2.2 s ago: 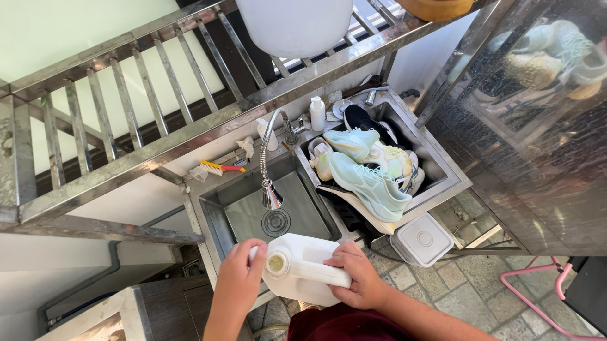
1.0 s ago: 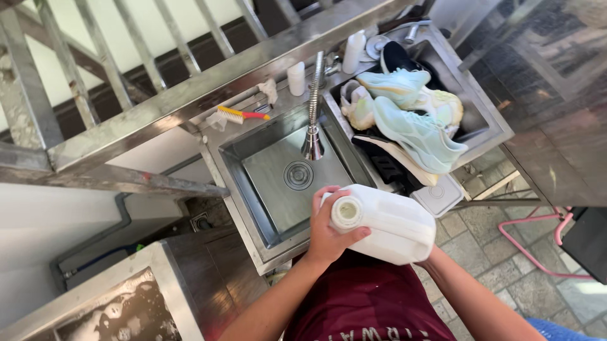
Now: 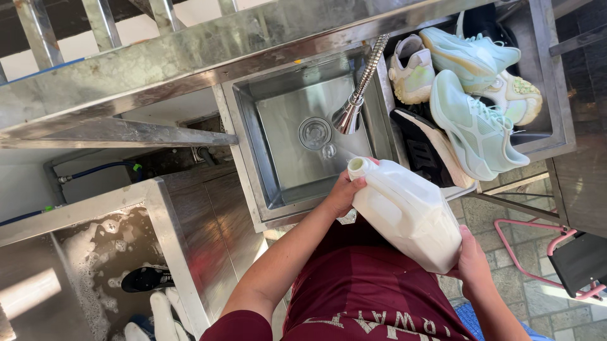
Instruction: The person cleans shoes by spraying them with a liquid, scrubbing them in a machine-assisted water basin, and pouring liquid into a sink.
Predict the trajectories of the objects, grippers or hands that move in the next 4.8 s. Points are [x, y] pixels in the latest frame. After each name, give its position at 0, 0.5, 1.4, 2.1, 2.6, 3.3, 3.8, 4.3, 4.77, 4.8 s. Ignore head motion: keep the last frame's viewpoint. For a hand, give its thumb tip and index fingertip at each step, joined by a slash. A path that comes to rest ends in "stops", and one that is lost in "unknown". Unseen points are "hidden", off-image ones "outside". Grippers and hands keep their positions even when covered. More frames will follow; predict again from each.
white plastic jug: [406, 215] [397, 211] [392, 205] [385, 204] [379, 207] [381, 207] [384, 209] [387, 205] stops
small white jug cap: hidden hidden hidden [269, 198] [270, 194] [269, 193] [274, 194] [308, 166] [333, 146] [332, 146]
left hand: [365, 180]/[376, 164] [341, 170]/[363, 159] [341, 161]/[349, 159] [277, 192]/[263, 189] [278, 188]/[263, 186] [277, 187]/[262, 185] [280, 189]/[270, 187] [324, 150]/[322, 151] [333, 134]/[340, 135] [334, 136]/[339, 138]
right hand: [467, 228]/[449, 233] [456, 224]/[451, 212] [361, 182]/[360, 164] [356, 174]/[354, 159] [354, 180]/[354, 167] [355, 179]/[355, 166] [354, 182]/[355, 171] [351, 173]/[352, 160] stops

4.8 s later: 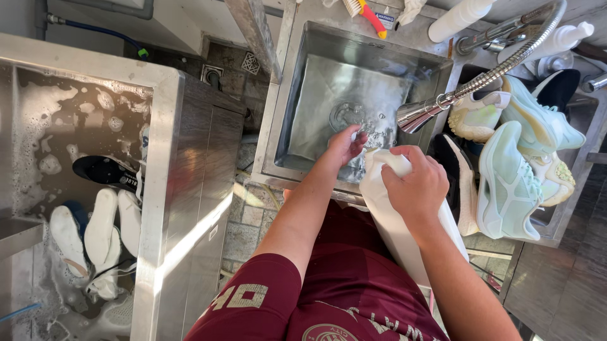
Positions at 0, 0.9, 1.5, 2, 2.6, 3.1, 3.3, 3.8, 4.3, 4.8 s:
small white jug cap: [355, 136] [357, 141] [356, 149] [357, 140] [341, 131] [326, 122] [316, 129] [325, 139] [326, 136] [338, 125]
left hand: [362, 128]/[364, 132] [361, 149]/[364, 141] [360, 145]/[366, 140] [359, 132]/[361, 128] [335, 146]/[339, 128] [340, 126]/[330, 117] [333, 135]/[323, 117] [337, 149]/[329, 131] [330, 122]/[334, 130] [337, 130]/[337, 119]
right hand: [387, 167]/[395, 156] [393, 200]/[402, 192] [390, 185]/[400, 176] [393, 170]/[403, 157] [394, 162]/[406, 150] [407, 186]/[421, 176] [397, 180]/[410, 170] [393, 183]/[405, 172] [388, 176]/[399, 164] [378, 174]/[389, 160]

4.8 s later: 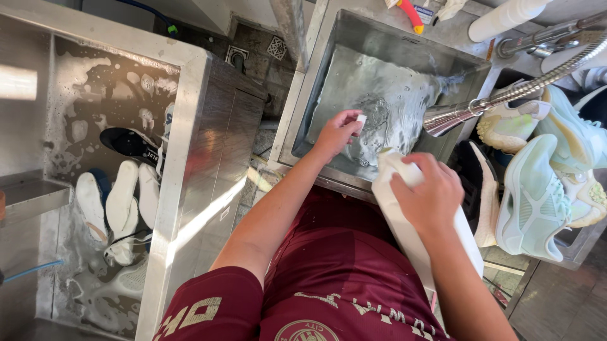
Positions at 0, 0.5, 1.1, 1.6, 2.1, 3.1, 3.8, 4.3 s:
white plastic jug: [422, 216] [429, 216] [452, 227] [469, 247] [484, 267] [495, 280] [477, 274] [469, 272]
small white jug cap: [360, 120] [396, 147] [435, 178] [460, 211] [462, 236] hidden [471, 257] [453, 258]
left hand: [359, 126]/[360, 114] [396, 157]/[403, 134] [441, 201]/[438, 167] [442, 235]/[476, 202] [473, 258]/[475, 223] [460, 277]/[498, 265] [454, 272]/[487, 258] [436, 250]/[467, 239]
right hand: [398, 176]/[411, 163] [434, 216]/[457, 204] [456, 254]/[489, 253] [471, 275]/[510, 279] [480, 285]/[517, 290] [487, 302]/[507, 295] [477, 293]/[490, 287] [477, 295]/[490, 292]

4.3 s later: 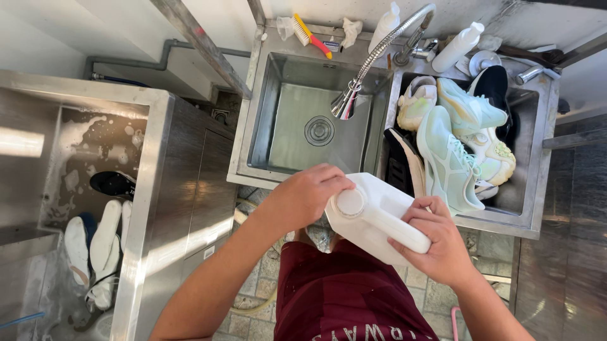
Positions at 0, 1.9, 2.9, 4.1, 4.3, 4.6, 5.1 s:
white plastic jug: [375, 218] outside outside hidden hidden hidden hidden
orange and navy sneaker with white tag: hidden hidden outside [364, 189] [368, 178] [415, 172] [408, 161]
orange and navy sneaker: hidden hidden outside [346, 98] [297, 125] [301, 169] [301, 175]
left hand: [336, 198]/[355, 181] outside [423, 219]/[436, 178] [300, 226]/[308, 107] [339, 215]/[312, 108] [287, 170]/[236, 113] [287, 178]/[274, 141]

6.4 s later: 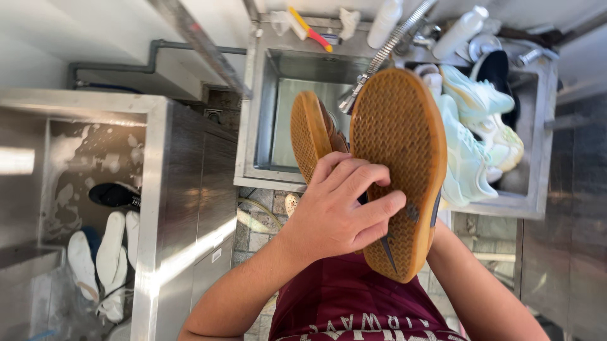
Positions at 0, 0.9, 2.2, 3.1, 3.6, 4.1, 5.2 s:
orange and navy sneaker with white tag: [398, 170] [272, 242] [143, 313] [20, 340] stops
orange and navy sneaker: [318, 137] [238, 267] outside outside outside outside outside
left hand: [385, 218]/[397, 202] [283, 295]/[206, 326] outside outside outside outside outside
right hand: [401, 173]/[380, 157] [286, 214]/[271, 211] [195, 252]/[190, 248] [131, 242]/[97, 239] outside outside outside

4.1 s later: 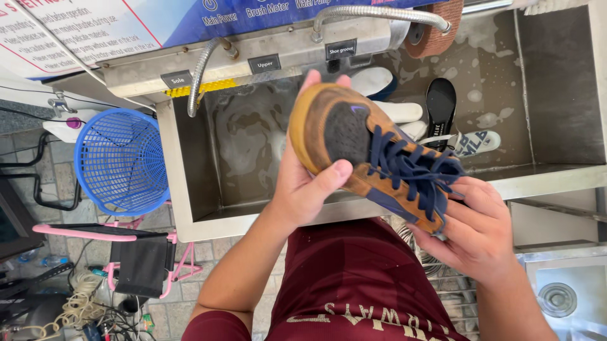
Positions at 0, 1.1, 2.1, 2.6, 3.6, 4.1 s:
orange and navy sneaker: [377, 156] [444, 203] [460, 210] [468, 211] [473, 215] [490, 228]
left hand: [346, 166]/[316, 90] [363, 220]/[353, 189] [405, 235]/[420, 194] [409, 223]/[418, 194] [403, 227]/[425, 173] [395, 217]/[407, 179]
right hand: [411, 224]/[421, 208] [495, 253]/[463, 181] [505, 256]/[476, 193] [506, 266]/[497, 196] [522, 271]/[507, 206] [505, 287]/[504, 213]

